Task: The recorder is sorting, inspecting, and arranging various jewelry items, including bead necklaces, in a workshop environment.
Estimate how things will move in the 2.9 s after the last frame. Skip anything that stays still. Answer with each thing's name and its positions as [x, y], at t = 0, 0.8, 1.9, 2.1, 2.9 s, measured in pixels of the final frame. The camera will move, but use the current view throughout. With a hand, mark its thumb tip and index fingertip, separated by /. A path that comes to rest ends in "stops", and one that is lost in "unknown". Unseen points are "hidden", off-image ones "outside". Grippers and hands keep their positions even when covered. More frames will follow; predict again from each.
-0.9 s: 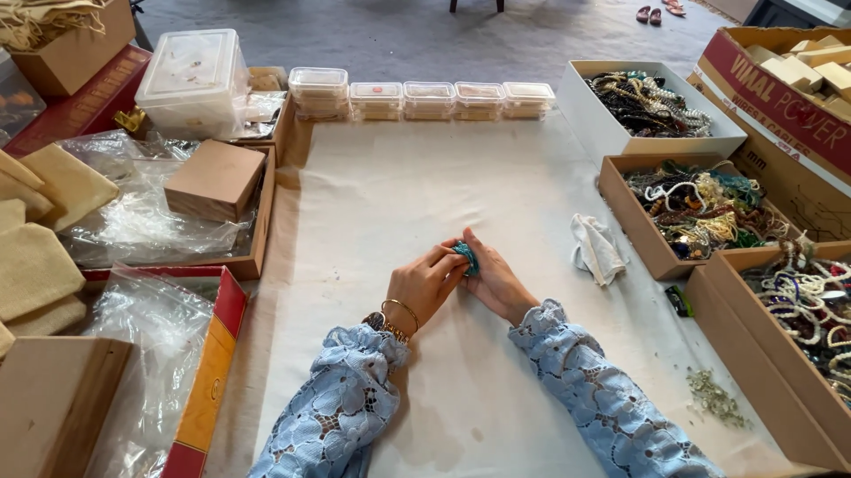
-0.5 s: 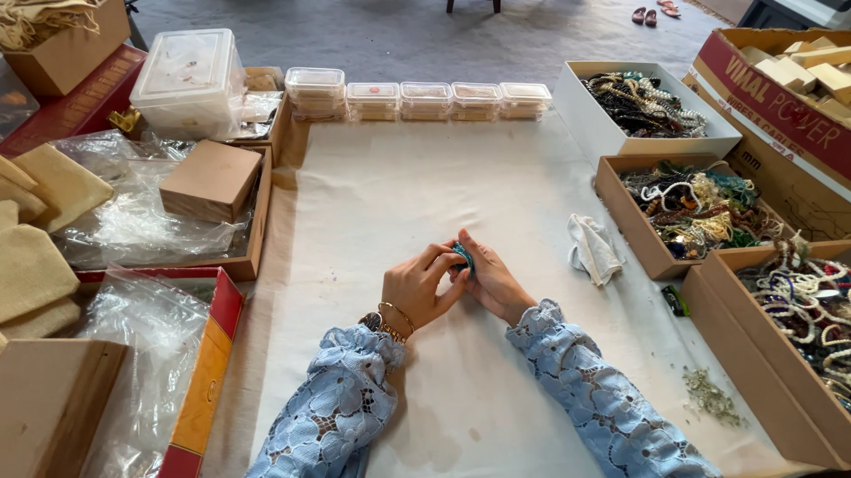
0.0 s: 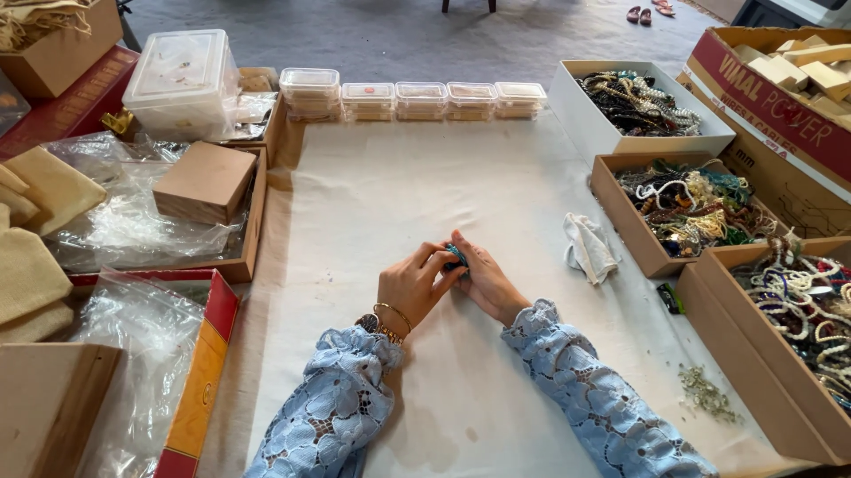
left hand: [462, 268]/[451, 258] [449, 256]/[445, 253] [440, 275]/[444, 249] stops
right hand: [459, 233]/[437, 247] [455, 244]/[458, 238] [473, 268]/[473, 258] [480, 271]/[474, 257] [482, 264]/[476, 252]

